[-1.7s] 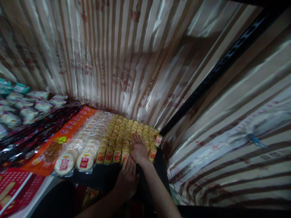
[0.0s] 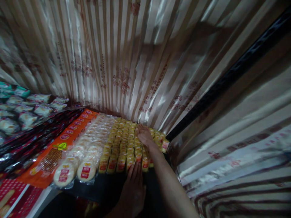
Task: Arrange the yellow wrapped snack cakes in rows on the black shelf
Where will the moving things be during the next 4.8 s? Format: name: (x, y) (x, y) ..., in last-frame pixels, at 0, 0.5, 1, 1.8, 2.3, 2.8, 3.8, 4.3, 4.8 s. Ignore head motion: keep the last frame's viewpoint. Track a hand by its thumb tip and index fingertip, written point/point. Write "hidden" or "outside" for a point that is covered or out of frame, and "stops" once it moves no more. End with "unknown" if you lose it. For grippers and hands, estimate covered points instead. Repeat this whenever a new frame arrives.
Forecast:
left hand: (145, 185)/(143, 167) (145, 190)/(149, 178) (147, 189)/(148, 171) (147, 188)/(146, 171) (147, 188)/(147, 169) (149, 188)/(148, 169) (147, 189)/(148, 174) (147, 194)/(153, 186) (155, 188)/(158, 173)
right hand: (137, 129)/(137, 126) (161, 177)/(158, 167) (155, 176)/(150, 164) (144, 152)/(143, 143) (141, 141)/(141, 135) (142, 136)/(141, 132) (170, 178)/(165, 168) (170, 188)/(166, 178) (171, 189)/(166, 179)

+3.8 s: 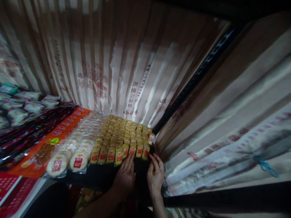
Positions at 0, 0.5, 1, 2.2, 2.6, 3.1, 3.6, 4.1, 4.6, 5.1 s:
left hand: (134, 172)/(135, 161) (134, 176)/(139, 170) (140, 171)/(144, 159) (142, 170)/(141, 156) (141, 170)/(141, 156) (141, 171)/(141, 157) (141, 171)/(142, 157) (142, 171)/(142, 157) (142, 171)/(141, 158) (140, 170)/(143, 161)
right hand: (152, 162)/(149, 154) (153, 170)/(150, 163) (153, 171)/(150, 164) (140, 141)/(137, 134) (140, 138)/(137, 133) (138, 133)/(136, 130) (141, 130)/(141, 126) (140, 130)/(138, 125) (147, 137)/(145, 132) (150, 160)/(146, 153)

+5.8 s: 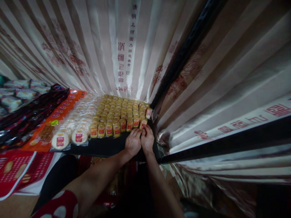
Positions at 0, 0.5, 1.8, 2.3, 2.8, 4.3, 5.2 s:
left hand: (139, 137)/(142, 132) (139, 140)/(143, 132) (143, 138)/(145, 128) (145, 139)/(145, 129) (144, 138)/(145, 129) (145, 138)/(146, 128) (147, 138)/(146, 126)
right hand: (144, 130)/(142, 125) (145, 128)/(143, 123) (145, 111)/(145, 109) (144, 108)/(143, 107) (146, 105)/(143, 103) (142, 102)/(142, 102) (145, 116)/(144, 112)

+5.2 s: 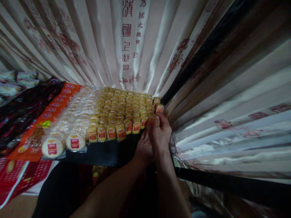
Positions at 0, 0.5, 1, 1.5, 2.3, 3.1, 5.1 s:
left hand: (159, 144)/(158, 129) (161, 146)/(160, 132) (158, 144)/(159, 132) (157, 144)/(158, 131) (157, 144)/(158, 131) (157, 143)/(158, 130) (108, 184)/(110, 173)
right hand: (157, 116)/(155, 111) (149, 121)/(149, 113) (148, 113)/(149, 106) (148, 105)/(147, 101) (145, 98)/(146, 95) (154, 127)/(152, 121) (103, 187)/(104, 179)

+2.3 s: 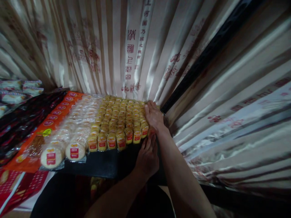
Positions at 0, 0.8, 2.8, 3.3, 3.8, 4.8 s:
left hand: (157, 153)/(158, 139) (158, 153)/(158, 138) (107, 198)/(109, 186) unknown
right hand: (145, 106)/(146, 104) (154, 136)/(152, 130) (101, 202)/(102, 193) unknown

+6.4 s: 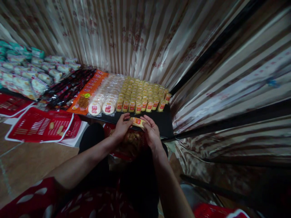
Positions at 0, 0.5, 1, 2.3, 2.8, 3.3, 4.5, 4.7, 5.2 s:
yellow wrapped snack cake: (138, 122) (144, 123) (156, 118) (129, 128) (116, 134) (126, 137) (154, 125) (156, 123) (158, 110)
left hand: (134, 121)/(131, 116) (141, 123)/(146, 118) (148, 125)/(152, 119) (129, 129)/(130, 123) (115, 132)/(116, 128) (124, 140)/(126, 131) (148, 130)/(149, 129) (146, 130)/(148, 125) (151, 123)/(156, 118)
right hand: (143, 122)/(144, 116) (145, 127)/(145, 119) (156, 121)/(157, 117) unknown

